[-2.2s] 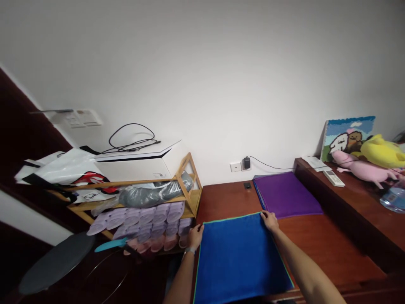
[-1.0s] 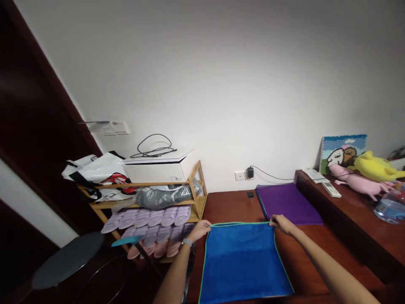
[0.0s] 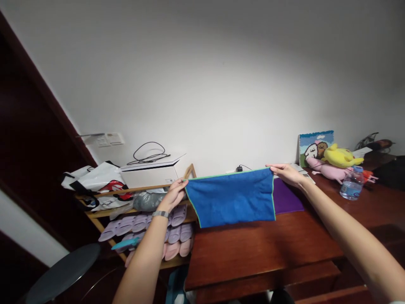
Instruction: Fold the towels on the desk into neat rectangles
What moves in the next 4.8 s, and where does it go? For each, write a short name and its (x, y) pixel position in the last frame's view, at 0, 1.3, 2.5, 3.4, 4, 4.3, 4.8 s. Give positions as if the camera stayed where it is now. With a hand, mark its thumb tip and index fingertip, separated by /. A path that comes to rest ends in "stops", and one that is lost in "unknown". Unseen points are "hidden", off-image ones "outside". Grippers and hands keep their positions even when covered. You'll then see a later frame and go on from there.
blue towel with green trim: (233, 198) (256, 223) (236, 244) stops
left hand: (190, 181)/(188, 183) (230, 237)/(225, 237) (212, 273)/(213, 274) (243, 220)/(243, 212) (244, 216)/(243, 210) (246, 214)/(247, 208) (227, 218)/(225, 210)
right hand: (270, 169)/(264, 167) (274, 164)/(273, 165) (256, 253)/(254, 242) (248, 216)/(249, 210) (247, 214)/(247, 207) stops

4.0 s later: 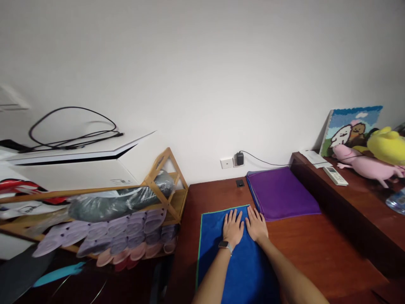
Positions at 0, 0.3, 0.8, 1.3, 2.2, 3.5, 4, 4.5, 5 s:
blue towel with green trim: (235, 258) (237, 256) (235, 258) (234, 256) (233, 258) (229, 259) (231, 262) (230, 259) (227, 255)
left hand: (243, 221)/(242, 211) (246, 218)/(246, 208) (220, 222)/(218, 211) (217, 221)/(215, 210) (211, 220)/(208, 211) (249, 273)/(247, 252) (204, 281)/(201, 261) (252, 282)/(250, 259) (244, 232)/(243, 219)
right hand: (247, 218)/(247, 207) (248, 218)/(247, 208) (246, 219)/(245, 207) (244, 218)/(246, 206) (246, 216)/(247, 206) (255, 271)/(255, 250) (258, 276)/(257, 254) (260, 274)/(256, 256) (244, 218)/(245, 206)

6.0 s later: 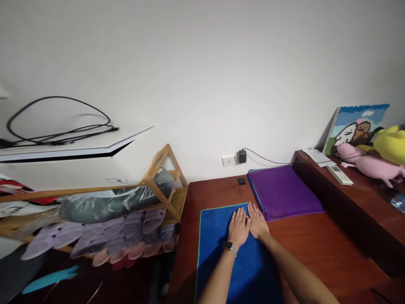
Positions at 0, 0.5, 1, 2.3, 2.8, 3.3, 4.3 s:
blue towel with green trim: (233, 256) (234, 256) (230, 255) (233, 264) (234, 266) (265, 303) (320, 164)
left hand: (248, 219)/(246, 208) (211, 224)/(207, 212) (252, 240)/(249, 224) (201, 300)/(199, 277) outside outside (288, 164)/(284, 163)
right hand: (248, 216)/(248, 205) (248, 215)/(249, 204) (254, 237)/(254, 222) (266, 285)/(263, 261) outside outside (366, 147)/(357, 146)

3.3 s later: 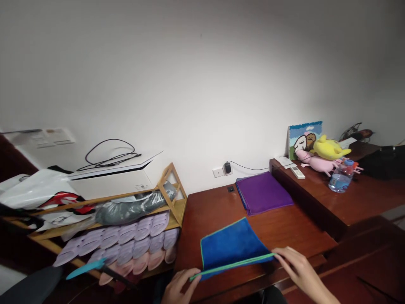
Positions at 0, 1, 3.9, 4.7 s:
blue towel with green trim: (232, 247) (265, 164) (298, 235) hidden
stack of purple towels: (263, 193) (263, 193) (301, 262) hidden
left hand: (198, 274)/(201, 273) (245, 166)/(245, 166) (213, 262)/(212, 251) (214, 260)/(212, 249)
right hand: (278, 259)/(270, 255) (289, 151)/(287, 151) (326, 254)/(324, 250) unknown

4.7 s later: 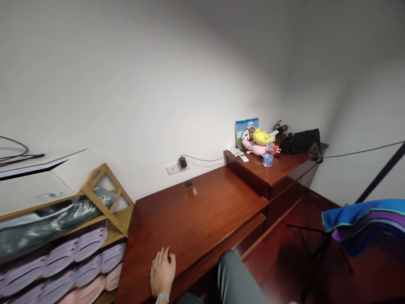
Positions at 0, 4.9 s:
left hand: (170, 256)/(168, 247) (170, 264)/(171, 250)

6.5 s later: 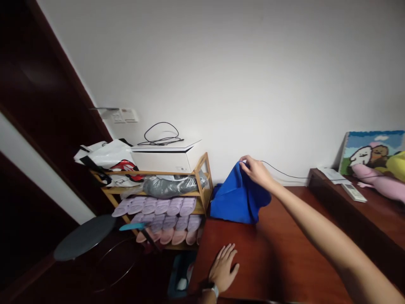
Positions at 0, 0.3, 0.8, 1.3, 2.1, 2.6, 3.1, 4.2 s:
long royal blue towel: (240, 198) (269, 214) outside (320, 285) outside outside (278, 232) (274, 253)
left hand: (236, 265)/(239, 250) (239, 235)/(223, 228) (252, 286)/(258, 279) (227, 257)/(229, 252) (204, 279)/(200, 278) (192, 279)/(193, 258) (200, 197)/(196, 196) (204, 290)/(209, 283)
right hand: (241, 164)/(240, 162) (280, 202)/(274, 197) (382, 292)/(389, 288) outside outside outside (394, 207)/(377, 201) unknown

